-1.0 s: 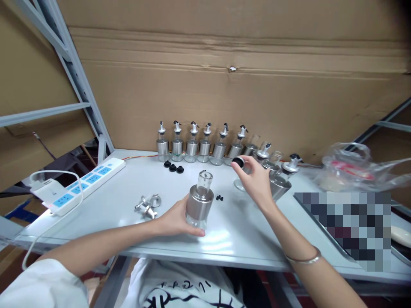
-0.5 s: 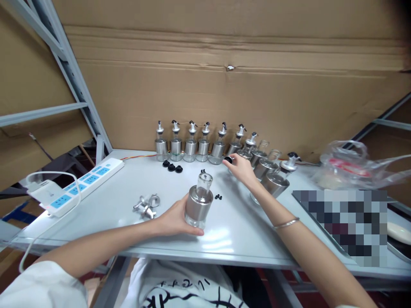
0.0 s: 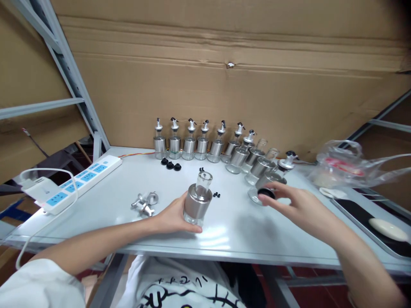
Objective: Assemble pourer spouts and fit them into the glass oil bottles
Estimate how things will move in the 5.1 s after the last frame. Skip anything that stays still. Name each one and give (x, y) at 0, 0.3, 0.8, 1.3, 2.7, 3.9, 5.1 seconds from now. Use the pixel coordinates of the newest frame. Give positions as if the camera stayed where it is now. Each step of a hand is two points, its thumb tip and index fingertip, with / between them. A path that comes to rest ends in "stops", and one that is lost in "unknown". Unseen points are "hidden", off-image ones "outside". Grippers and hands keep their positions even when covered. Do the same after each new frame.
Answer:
glass oil bottle with steel sleeve: (198, 202) (199, 202) (199, 203) (198, 202) (200, 212) stops
pourer spout with black stopper: (266, 192) (255, 195) (238, 177) (214, 156) (209, 170) (207, 172) (205, 171)
steel-sleeved oil bottle with spout: (270, 181) (260, 177) (250, 165) (247, 168) stops
left hand: (204, 232)/(201, 194) (204, 233)/(202, 195) (205, 232)/(203, 194) (206, 227)/(203, 197) (206, 234)/(206, 215) (205, 234)/(203, 219) (206, 232)/(203, 219)
right hand: (256, 193)/(257, 189) (249, 196)/(249, 193) (235, 181)/(234, 177) (210, 169)/(207, 159) (203, 186)/(203, 167) (203, 183)/(198, 173) (213, 177)/(197, 171)

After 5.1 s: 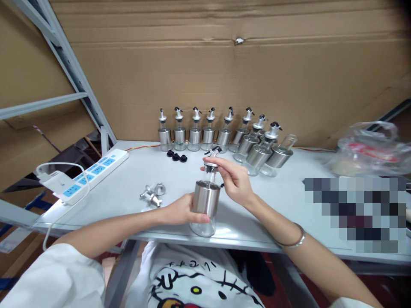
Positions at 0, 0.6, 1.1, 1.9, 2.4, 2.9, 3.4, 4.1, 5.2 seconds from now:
glass oil bottle with steel sleeve: (205, 200) (206, 201) (207, 204) (205, 201) (206, 195) (259, 181) (282, 177) (292, 175) (292, 172)
pourer spout with black stopper: (211, 161) (214, 162) (217, 166) (213, 163) (214, 158) (325, 142) (323, 150) (321, 155) (302, 150)
left hand: (214, 221)/(210, 209) (213, 222)/(210, 208) (213, 226)/(211, 212) (212, 222)/(215, 202) (209, 217)/(217, 184) (212, 212)/(215, 200) stops
right hand: (219, 166)/(203, 161) (207, 176)/(203, 163) (209, 176)/(205, 168) (207, 190)/(205, 161) (203, 194)/(212, 152) (254, 181)/(323, 134) unknown

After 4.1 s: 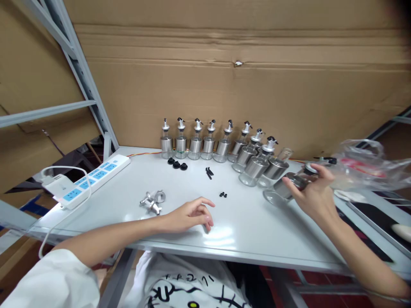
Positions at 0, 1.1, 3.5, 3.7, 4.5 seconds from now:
glass oil bottle with steel sleeve: (288, 187) (333, 170) stops
pourer spout with black stopper: (315, 169) (307, 147) stops
open glass bottle with steel sleeve: hidden hidden hidden (267, 193) (254, 180)
open glass bottle with steel sleeve: hidden hidden hidden (294, 224) (270, 203)
right hand: (279, 180)/(306, 166) (278, 135)/(275, 133) unknown

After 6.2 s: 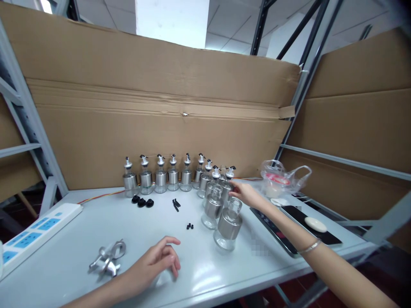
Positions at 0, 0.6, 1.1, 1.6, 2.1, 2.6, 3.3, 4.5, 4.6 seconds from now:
glass oil bottle with steel sleeve: (231, 195) (231, 195) (231, 195) (231, 195) (231, 195) (225, 197) (219, 181) (215, 178) (215, 178)
pourer spout with black stopper: (230, 173) (230, 173) (230, 173) (230, 173) (230, 173) (229, 179) (221, 165) (213, 162) (213, 162)
open glass bottle with steel sleeve: (213, 208) (213, 208) (213, 208) (213, 208) (213, 208) (213, 208) (215, 206) (223, 200) (223, 200)
open glass bottle with steel sleeve: (225, 192) hidden hidden (244, 198) (244, 207) stops
left hand: (176, 252)/(180, 248) (176, 253)/(180, 248) (177, 253)/(181, 248) (176, 255)/(181, 249) (177, 256)/(180, 249) (204, 228)/(201, 201) (206, 216)/(213, 197) (211, 218)/(224, 199) (212, 218)/(224, 199)
right hand: (229, 194)/(225, 185) (224, 175)/(221, 170) (226, 175)/(226, 172) (236, 189)/(238, 191) (235, 192)/(235, 189) (225, 188)/(223, 177) (215, 167)/(215, 166) (240, 189)/(234, 184) (240, 195)/(234, 186)

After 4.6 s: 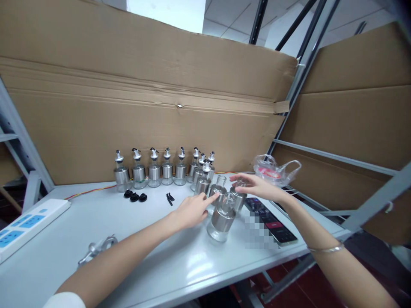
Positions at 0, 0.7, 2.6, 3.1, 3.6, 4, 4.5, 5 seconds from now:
open glass bottle with steel sleeve: (217, 193) (218, 192) (203, 184) (202, 183) (202, 184) stops
open glass bottle with steel sleeve: (222, 218) (224, 219) (212, 196) (212, 195) (212, 197) stops
open glass bottle with steel sleeve: (236, 198) (236, 198) (219, 182) (217, 182) stops
left hand: (206, 211)/(218, 193) (232, 228)/(229, 205) unknown
right hand: (234, 189)/(228, 180) (222, 183)/(222, 181) (216, 174)/(214, 173) unknown

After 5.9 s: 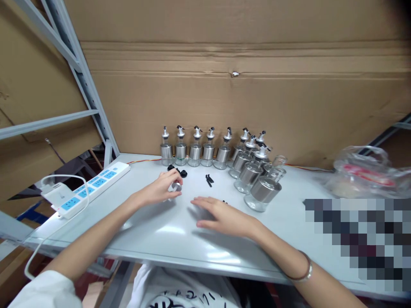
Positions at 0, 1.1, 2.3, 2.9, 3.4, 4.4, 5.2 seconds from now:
bare silver pourer spout: hidden (200, 199) (208, 192) (205, 200) stops
bunch of silver spout parts: (175, 186) (157, 190) stops
tiny black spout cap: hidden hidden hidden hidden (221, 201) (209, 194) (207, 195)
left hand: (180, 192)/(180, 188) (200, 212)/(197, 196) (186, 202)/(198, 186) (206, 215)/(209, 203) (205, 215)/(209, 205) (205, 217)/(210, 208) (205, 219)/(209, 208)
right hand: (197, 224)/(189, 203) (203, 203)/(206, 208) (211, 187)/(207, 185) (208, 193)/(205, 193) (222, 202)/(219, 201) (209, 194)/(202, 193) (209, 198)/(205, 197)

